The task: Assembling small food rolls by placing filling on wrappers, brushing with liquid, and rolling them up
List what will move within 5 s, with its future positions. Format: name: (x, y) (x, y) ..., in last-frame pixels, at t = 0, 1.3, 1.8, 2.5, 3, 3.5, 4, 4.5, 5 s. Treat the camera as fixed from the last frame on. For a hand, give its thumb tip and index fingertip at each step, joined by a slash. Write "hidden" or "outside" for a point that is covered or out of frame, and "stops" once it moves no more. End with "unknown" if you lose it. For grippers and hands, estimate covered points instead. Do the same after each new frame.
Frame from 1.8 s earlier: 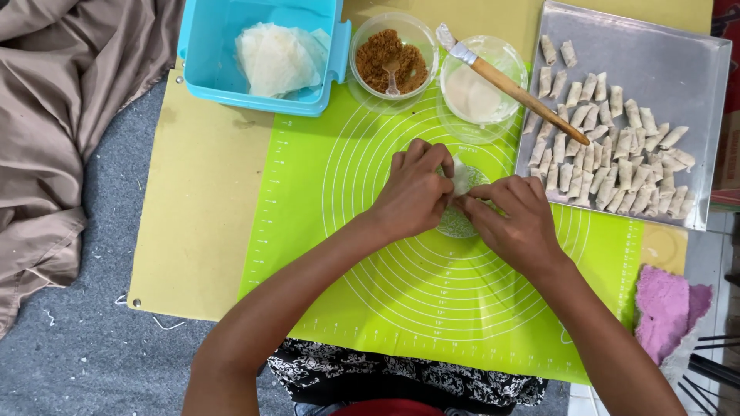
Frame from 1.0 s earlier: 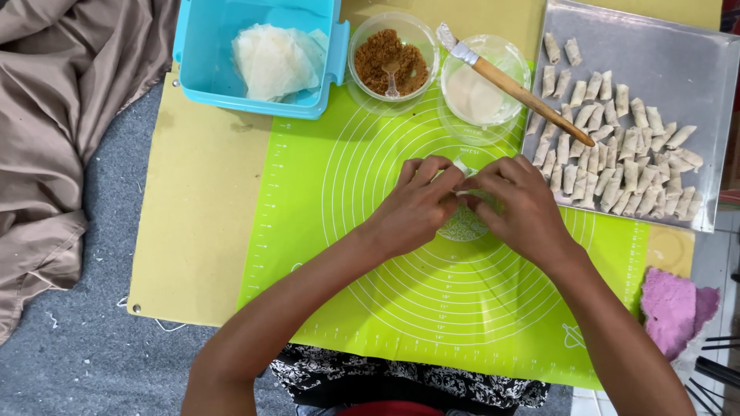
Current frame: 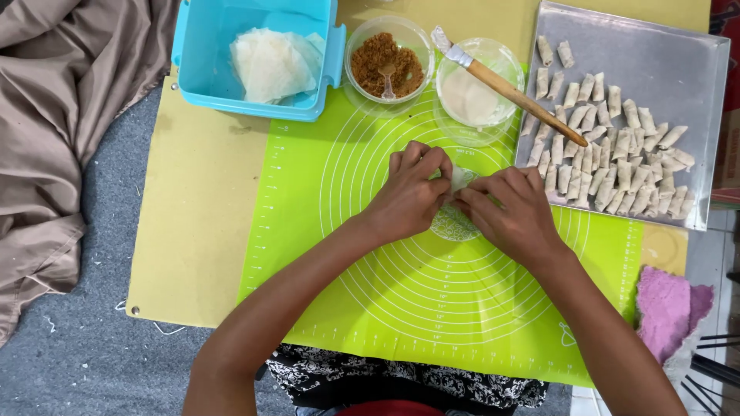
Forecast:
small filled pastry roll: (458, 185) (457, 186) (462, 186) (463, 182) (465, 180) (472, 175) (469, 173) (470, 171) (466, 176)
left hand: (446, 194)/(439, 200) (452, 197)/(444, 203) (449, 196)/(441, 202) (452, 187)/(448, 193) (454, 186)/(451, 186) (457, 174)/(464, 173) (460, 172)/(464, 172) (460, 173)/(459, 174) (456, 175)/(456, 176)
right hand: (460, 200)/(460, 195) (464, 204)/(465, 201) (466, 200)/(466, 197) (473, 194)/(469, 188) (475, 184)/(473, 184) (479, 178)/(480, 178) (481, 184)/(477, 174) stops

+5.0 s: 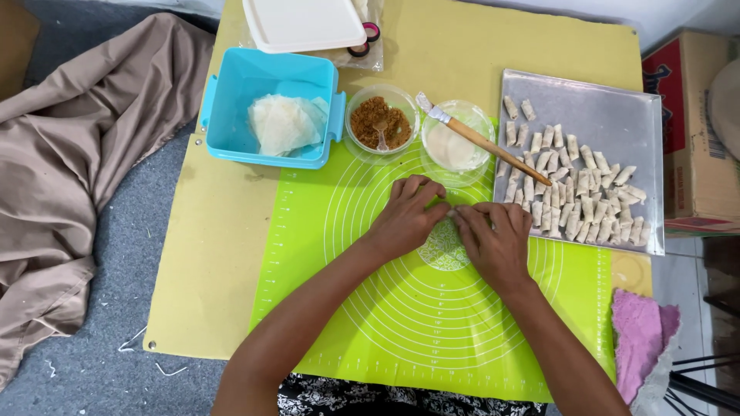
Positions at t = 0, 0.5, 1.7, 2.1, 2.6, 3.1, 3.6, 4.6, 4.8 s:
small filled pastry roll: (451, 211) (448, 217) (591, 210) (581, 211) (572, 224) hidden hidden hidden hidden
left hand: (443, 211)/(442, 211) (444, 213)/(435, 216) (582, 238)/(582, 196) (584, 237)/(569, 191) (561, 236)/(565, 205) (403, 217)/(404, 200) (248, 141)/(245, 131) (268, 113)/(262, 111) (282, 130)/(264, 95)
right hand: (462, 218)/(460, 208) (460, 224)/(457, 213) (603, 200)/(610, 200) (591, 205)/(598, 202) (588, 210)/(592, 207) (420, 201)/(420, 199) (292, 147)/(297, 142) (291, 135)/(294, 103) (313, 106)/(307, 80)

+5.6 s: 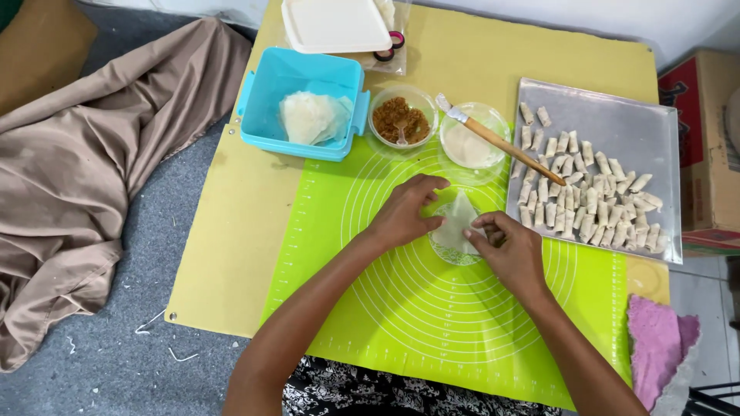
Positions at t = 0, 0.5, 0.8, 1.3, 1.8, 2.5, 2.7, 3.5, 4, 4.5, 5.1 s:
small clear plastic spoon: (401, 134) (401, 134) (401, 134) (401, 134) (399, 134) (407, 133) (413, 132) (414, 118) (409, 135) (412, 132) (404, 144)
left hand: (441, 224)/(444, 186) (440, 240)/(442, 231) (433, 220)/(435, 217) (397, 166)/(400, 170) (387, 141)/(392, 153) (390, 147)/(393, 155) (392, 148)/(395, 156) (391, 150)/(393, 157) stops
right hand: (469, 236)/(476, 227) (469, 235)/(473, 224) (472, 225)/(476, 221) (445, 189)/(449, 180) (402, 151)/(399, 139) (409, 140)/(413, 144) (413, 139)/(420, 140) (422, 117)/(420, 114) (420, 133)/(420, 133) (425, 132)/(424, 129) (417, 145)/(415, 143)

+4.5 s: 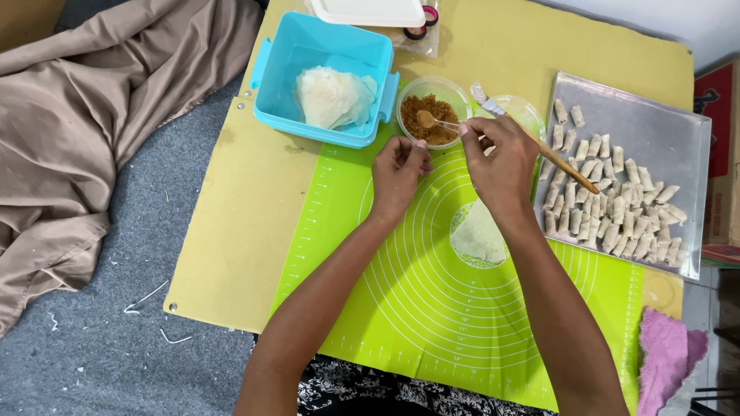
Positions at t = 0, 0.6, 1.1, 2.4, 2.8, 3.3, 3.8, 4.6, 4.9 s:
small clear plastic spoon: (441, 122) (430, 135) (439, 130) (508, 238) (503, 241) (504, 244) (505, 244) (511, 239) (510, 239)
left hand: (422, 143)/(423, 151) (423, 147)/(425, 153) (423, 147)/(423, 151) (450, 199)/(452, 189) (471, 235)/(477, 225) (471, 236)/(478, 231) (470, 236)/(475, 234) stops
right hand: (466, 127)/(466, 124) (455, 141)/(452, 138) (467, 140)/(466, 136) (545, 250)/(544, 245) (534, 251)/(534, 246) (532, 251)/(535, 247) (536, 251)/(537, 245) (542, 249)/(544, 245) (542, 249)/(543, 243)

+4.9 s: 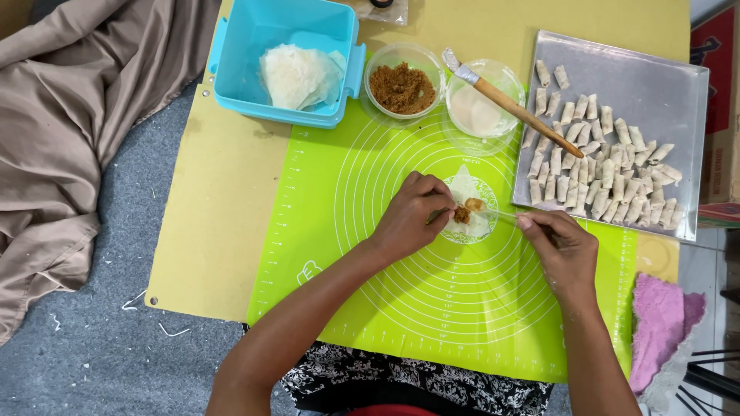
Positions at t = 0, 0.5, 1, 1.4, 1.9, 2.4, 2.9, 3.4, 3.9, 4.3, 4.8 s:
small clear plastic spoon: (491, 211) (499, 203) (427, 114) (412, 100) stops
wooden-handled brush: (513, 106) (513, 106) (513, 106) (513, 106) (511, 110) (553, 111) (548, 127) (563, 147) (580, 185) (563, 196) (569, 204)
left hand: (451, 213)/(451, 212) (430, 211)/(435, 199) (392, 114)/(398, 127) (388, 111)/(393, 123) (447, 136)/(444, 138) (463, 129)/(461, 133) (465, 137)/(464, 135) (463, 132)/(461, 132) (452, 156)/(446, 152) (450, 195)/(448, 174) (447, 194)/(447, 174)
right hand: (521, 220)/(522, 214) (530, 218)/(529, 213) (452, 134)/(452, 130) (432, 115)/(427, 120) (530, 144)/(518, 141) (604, 129)/(590, 126) (589, 134)/(575, 131) (618, 153)/(609, 154) (638, 192)/(626, 192) (613, 197)/(604, 198) (620, 205)/(612, 205)

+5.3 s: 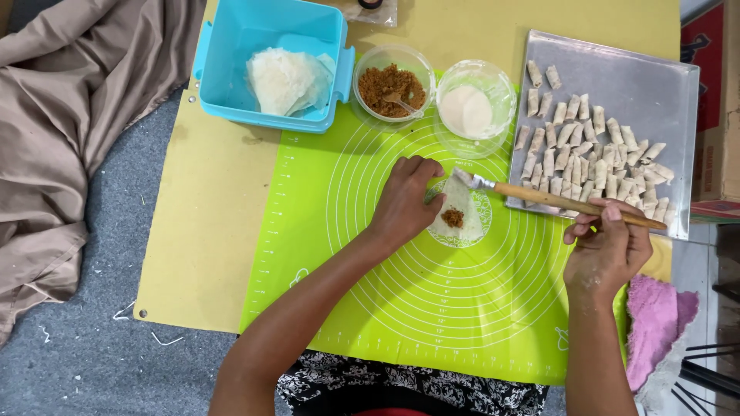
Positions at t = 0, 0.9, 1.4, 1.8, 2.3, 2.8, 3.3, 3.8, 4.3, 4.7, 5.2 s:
thin triangular pastry wrapper: (456, 211) (456, 211) (456, 211) (456, 211) (456, 211) (456, 211) (450, 195) (458, 202) (459, 206) (461, 206) (454, 202)
wooden-handled brush: (560, 201) (564, 204) (579, 197) (563, 156) (502, 104) stops
left hand: (440, 198)/(439, 178) (439, 198)/(439, 180) (438, 188)/(436, 181) (443, 160)/(436, 166) (453, 127)/(455, 135) (447, 152)/(446, 151) (430, 188)/(437, 182) (439, 227)/(450, 228) stops
right hand: (608, 207)/(602, 205) (616, 206)/(613, 211) (632, 208)/(627, 205) (619, 181)/(608, 183) (555, 130)/(541, 129) (491, 184)/(493, 178) (436, 227)/(440, 220) (459, 226)/(465, 230) (472, 222)/(482, 225) (469, 232)/(488, 234) (461, 230)/(469, 226)

